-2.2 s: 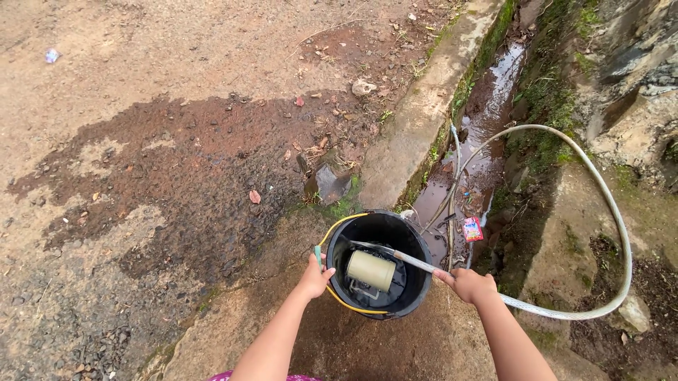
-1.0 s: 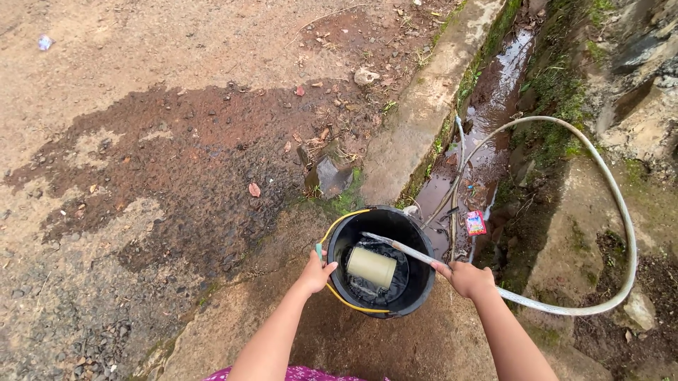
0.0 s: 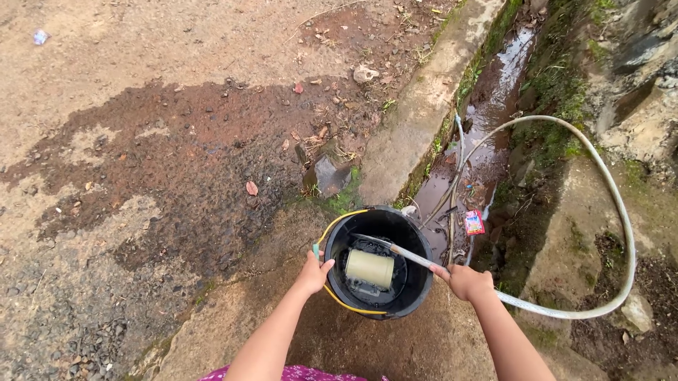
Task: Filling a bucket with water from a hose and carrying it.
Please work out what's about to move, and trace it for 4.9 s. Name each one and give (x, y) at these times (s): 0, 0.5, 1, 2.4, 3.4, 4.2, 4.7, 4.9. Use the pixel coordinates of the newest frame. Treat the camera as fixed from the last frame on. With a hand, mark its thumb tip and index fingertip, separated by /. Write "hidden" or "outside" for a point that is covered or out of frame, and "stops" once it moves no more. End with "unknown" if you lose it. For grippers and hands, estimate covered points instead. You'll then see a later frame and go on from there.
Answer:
long white water hose: (622, 206) (623, 212) (628, 213) (626, 216) (630, 219) (627, 218) (629, 218) (632, 221)
right hand: (431, 268)/(450, 277) (431, 269)/(451, 279) (429, 271)/(450, 282) (431, 275)/(451, 283) (434, 276)/(458, 289) (433, 274)/(453, 283) stops

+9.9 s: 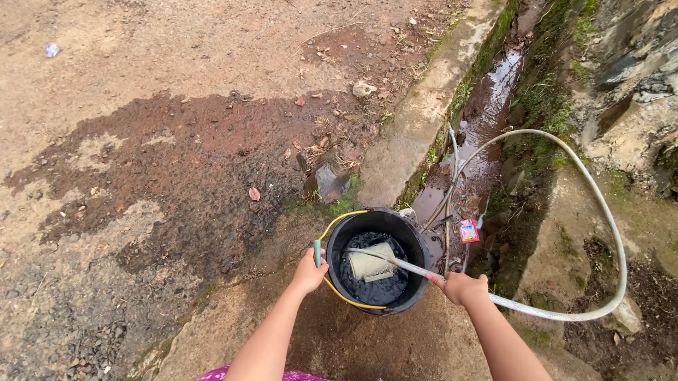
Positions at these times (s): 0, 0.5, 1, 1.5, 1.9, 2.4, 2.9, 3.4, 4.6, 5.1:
long white water hose: (611, 218) (612, 219) (613, 219) (616, 220) (614, 220) (613, 219) (611, 219) (609, 214) (596, 212) (597, 214)
left hand: (326, 264)/(322, 252) (326, 265)/(322, 252) (326, 264)/(322, 252) (326, 264)/(323, 252) (327, 264)/(323, 252) (326, 265)/(323, 252) (326, 265)/(322, 252) (331, 247)/(322, 237) (327, 236)/(334, 231) (325, 236)/(333, 232)
right hand: (427, 274)/(448, 285) (427, 276)/(451, 293) (426, 276)/(451, 293) (425, 276)/(450, 292) (425, 276)/(452, 294) (424, 275)/(450, 291) (424, 276)/(448, 292) (421, 271)/(448, 284) (411, 278)/(441, 292) (415, 279)/(445, 296)

